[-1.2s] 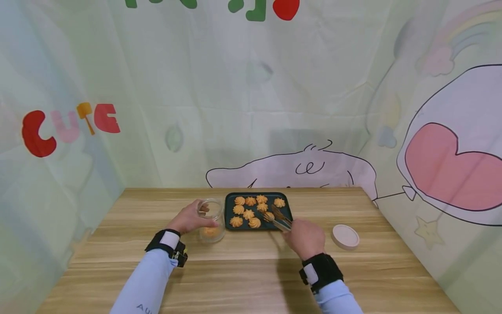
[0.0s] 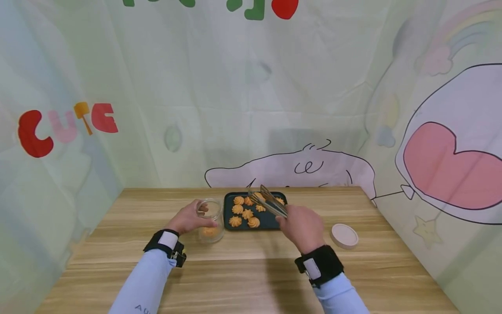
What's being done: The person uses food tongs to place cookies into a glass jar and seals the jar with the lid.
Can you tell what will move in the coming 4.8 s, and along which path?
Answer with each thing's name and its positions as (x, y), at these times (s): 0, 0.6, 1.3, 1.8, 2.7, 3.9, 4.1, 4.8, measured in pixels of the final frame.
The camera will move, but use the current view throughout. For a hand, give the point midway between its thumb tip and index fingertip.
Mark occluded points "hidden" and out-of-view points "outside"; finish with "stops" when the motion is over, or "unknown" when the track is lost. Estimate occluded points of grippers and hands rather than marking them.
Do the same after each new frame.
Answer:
metal food tongs: (274, 206) (250, 201) (231, 208) (246, 201) (262, 213) (268, 226) stops
orange swirl cookie: (258, 196) (232, 190) (208, 210) hidden hidden hidden hidden hidden
right hand: (286, 221) (264, 209) (248, 218) (261, 212) (277, 227) (283, 238) stops

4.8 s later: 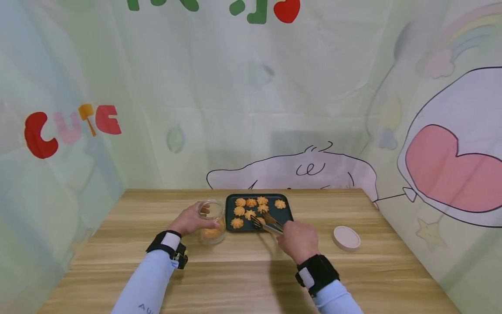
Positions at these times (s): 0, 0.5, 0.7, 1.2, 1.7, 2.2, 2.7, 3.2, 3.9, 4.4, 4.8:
metal food tongs: (274, 228) (276, 226) (275, 226) (276, 220) (272, 210) (264, 204) (250, 200) (238, 202) (239, 201) (251, 203) (255, 211)
orange swirl cookie: (260, 222) (261, 220) (261, 219) (262, 212) (256, 201) (246, 196) (230, 191) (218, 194) hidden hidden hidden
right hand: (288, 241) (290, 240) (290, 239) (291, 234) (287, 226) (282, 221) (265, 211) (254, 214) (256, 216) (268, 219) (270, 226)

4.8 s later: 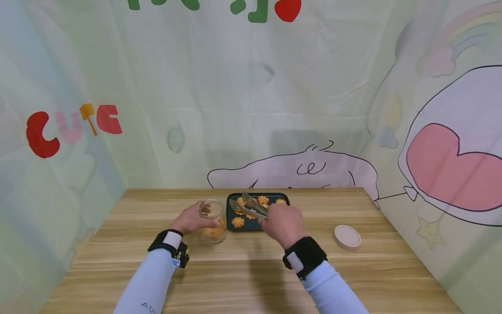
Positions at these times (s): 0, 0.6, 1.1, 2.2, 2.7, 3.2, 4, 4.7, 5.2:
metal food tongs: (256, 210) (253, 225) (252, 225) (256, 226) (256, 226) (256, 226) (256, 223) (261, 214) (258, 202)
orange swirl cookie: (238, 222) (238, 222) (238, 222) (242, 221) (242, 221) (242, 221) (242, 220) (243, 205) (240, 193)
right hand: (271, 225) (269, 236) (269, 240) (270, 240) (271, 240) (270, 240) (270, 237) (274, 227) (271, 212)

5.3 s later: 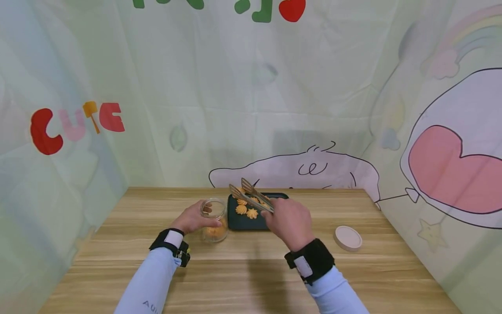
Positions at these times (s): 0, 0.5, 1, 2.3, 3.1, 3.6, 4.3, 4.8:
metal food tongs: (258, 201) (245, 198) (236, 200) (262, 199) (267, 214) (266, 220) (267, 223) (270, 224)
orange swirl cookie: (239, 191) (226, 189) (213, 205) hidden hidden hidden hidden hidden
right hand: (271, 209) (260, 211) (252, 210) (275, 216) (280, 226) (279, 232) stops

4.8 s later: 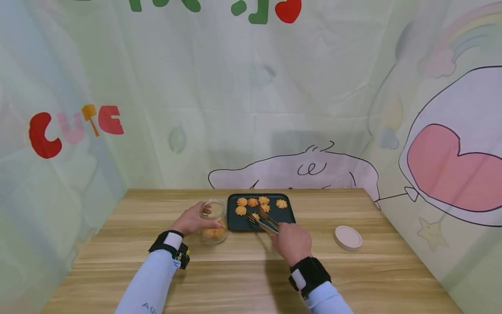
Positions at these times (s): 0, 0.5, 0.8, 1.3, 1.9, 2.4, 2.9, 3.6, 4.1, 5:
metal food tongs: (269, 224) (270, 222) (270, 217) (266, 208) (258, 203) (247, 204) (238, 209) (246, 205) (258, 203) (278, 213)
orange swirl cookie: (255, 217) (256, 213) (255, 206) (250, 199) (240, 192) (226, 193) (216, 199) hidden hidden hidden
right hand: (281, 235) (282, 231) (282, 226) (279, 219) (271, 212) (259, 213) (252, 216) (261, 214) (271, 211) (290, 228)

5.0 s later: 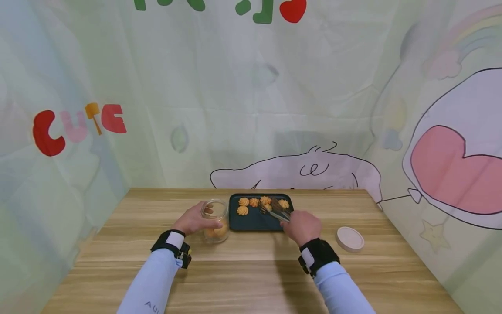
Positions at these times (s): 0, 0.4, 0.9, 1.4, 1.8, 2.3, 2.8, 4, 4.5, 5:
metal food tongs: (280, 214) (279, 215) (278, 217) (278, 217) (279, 221) (282, 223) (282, 221) (272, 208) (259, 204) (244, 205)
orange swirl cookie: (267, 208) (267, 208) (267, 208) (268, 210) (268, 212) (268, 215) (268, 212) (255, 195) (239, 190) (223, 193)
right hand: (292, 228) (291, 227) (290, 231) (291, 231) (293, 234) (293, 232) (293, 230) (284, 216) (272, 213) (257, 213)

